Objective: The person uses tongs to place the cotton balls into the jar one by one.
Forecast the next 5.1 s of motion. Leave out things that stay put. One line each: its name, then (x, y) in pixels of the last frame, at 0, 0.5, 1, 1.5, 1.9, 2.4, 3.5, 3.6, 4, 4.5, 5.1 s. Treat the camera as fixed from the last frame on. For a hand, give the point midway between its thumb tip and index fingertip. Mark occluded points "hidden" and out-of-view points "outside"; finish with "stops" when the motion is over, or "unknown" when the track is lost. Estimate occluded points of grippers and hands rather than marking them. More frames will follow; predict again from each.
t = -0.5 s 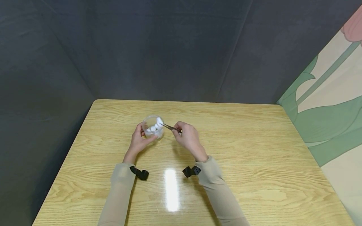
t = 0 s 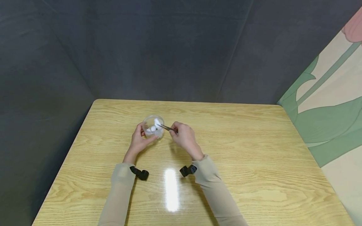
metal tweezers: (167, 128) (167, 128) (170, 128) (176, 126) (181, 127) (186, 127) (196, 130) (197, 131) (199, 136) (202, 139) (203, 142)
right hand: (175, 132) (174, 131) (176, 131) (182, 130) (187, 130) (192, 132) (202, 135) (203, 136) (205, 139) (208, 143) (210, 147)

